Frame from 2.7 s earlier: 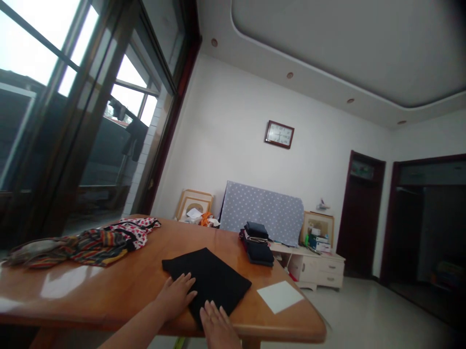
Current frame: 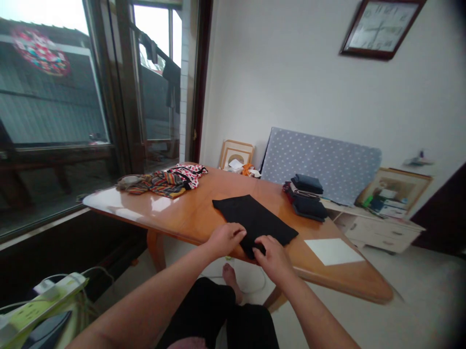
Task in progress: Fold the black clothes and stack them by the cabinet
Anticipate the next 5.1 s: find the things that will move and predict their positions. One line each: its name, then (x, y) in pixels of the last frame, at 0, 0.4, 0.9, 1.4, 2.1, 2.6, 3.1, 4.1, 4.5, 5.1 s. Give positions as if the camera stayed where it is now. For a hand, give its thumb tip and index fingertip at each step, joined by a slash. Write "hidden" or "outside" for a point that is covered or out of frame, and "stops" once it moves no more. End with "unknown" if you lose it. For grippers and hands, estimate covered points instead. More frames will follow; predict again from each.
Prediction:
left hand: (244, 233)/(247, 235) (214, 211)/(217, 204) (222, 205)/(225, 203) (214, 200)/(216, 200) (219, 196)/(216, 198) (222, 194)/(223, 194) (241, 204)/(235, 202) (241, 210)/(234, 199) (240, 211)/(234, 199) (240, 207)/(235, 200)
right hand: (257, 249)/(255, 246) (265, 233)/(264, 234) (258, 235)/(257, 236) (251, 239)/(249, 239) (250, 232)/(247, 234) (246, 236)/(243, 233) (246, 236)/(243, 232) (245, 203)/(251, 200) (241, 197)/(248, 194) (259, 206)/(266, 204)

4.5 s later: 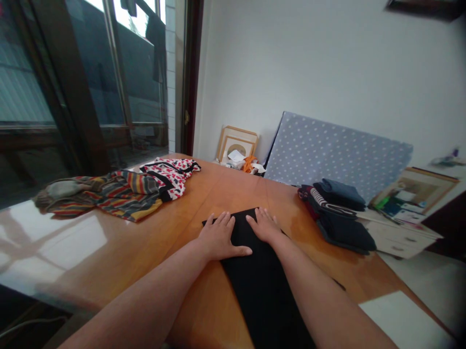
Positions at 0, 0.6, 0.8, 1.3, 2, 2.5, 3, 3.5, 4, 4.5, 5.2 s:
black garment: (268, 277) (268, 277) (268, 277) (268, 277) (268, 277) (268, 277) (274, 276) (279, 278) (276, 265) (276, 265) (279, 280)
right hand: (249, 216)/(257, 208) (277, 234)/(284, 226) (286, 243)/(294, 234) (290, 271)/(296, 249) outside/(263, 295) outside/(292, 308) (391, 348)/(369, 315) (385, 322)/(368, 295) (378, 319)/(362, 296) (372, 325)/(361, 288) (359, 337)/(336, 307)

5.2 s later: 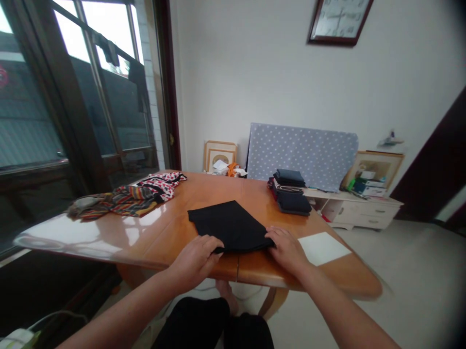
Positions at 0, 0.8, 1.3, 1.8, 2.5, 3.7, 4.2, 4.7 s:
left hand: (219, 255)/(224, 253) (199, 223)/(205, 223) (205, 209)/(203, 215) unknown
right hand: (274, 248)/(265, 238) (254, 232)/(253, 231) (243, 216)/(243, 215) (246, 213)/(246, 211) (244, 208)/(242, 205) (205, 221)/(204, 217) (203, 219)/(204, 217) (199, 227)/(205, 217)

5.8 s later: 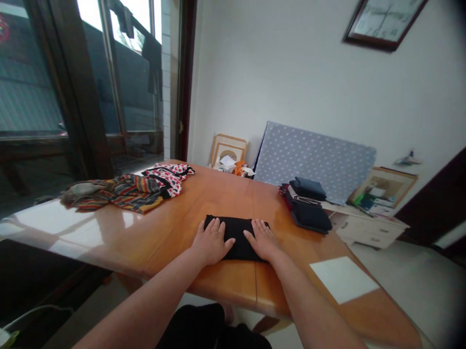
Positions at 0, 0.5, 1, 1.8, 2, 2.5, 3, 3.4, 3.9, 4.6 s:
left hand: (234, 240)/(225, 224) (241, 225)/(235, 221) (249, 222)/(248, 218) (249, 223)/(252, 218) (251, 224)/(253, 219) (252, 221)/(253, 222) (253, 220)/(257, 219) (254, 226)/(258, 223) (256, 228)/(253, 218) (256, 228)/(253, 218)
right hand: (246, 232)/(253, 221) (273, 214)/(270, 210) (263, 225)/(260, 219) (265, 228)/(261, 222) (266, 228)/(262, 224) (262, 227)/(258, 222) (261, 220)/(262, 222) (268, 219)/(263, 214) (260, 225)/(261, 218) (270, 220)/(273, 218)

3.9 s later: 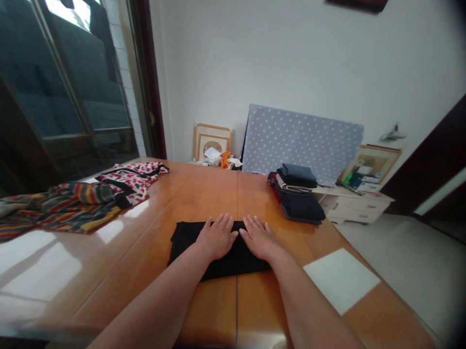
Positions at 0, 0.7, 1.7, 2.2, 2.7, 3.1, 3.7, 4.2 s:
left hand: (237, 234)/(235, 220) (237, 234)/(235, 221) (232, 226)/(229, 220) (210, 211)/(214, 217) (199, 250)/(197, 232) (186, 237)/(191, 225) (152, 222)/(168, 213) (142, 221)/(160, 213)
right hand: (241, 230)/(245, 218) (253, 221)/(258, 217) (236, 237)/(240, 224) (236, 237)/(240, 224) (236, 237)/(240, 223) (235, 237)/(241, 224) (182, 252)/(199, 231) (166, 250)/(182, 230)

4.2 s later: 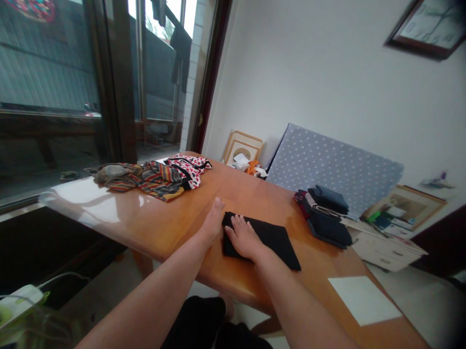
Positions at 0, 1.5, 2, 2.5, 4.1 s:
black garment: (258, 240) (260, 238) (260, 238) (261, 237) (243, 235)
left hand: (217, 201)/(220, 199) (272, 247)/(266, 228) (273, 248)/(267, 226) (274, 247)/(265, 225) (229, 207)/(231, 205)
right hand: (229, 227)/(234, 216) (280, 241)/(285, 240) unknown

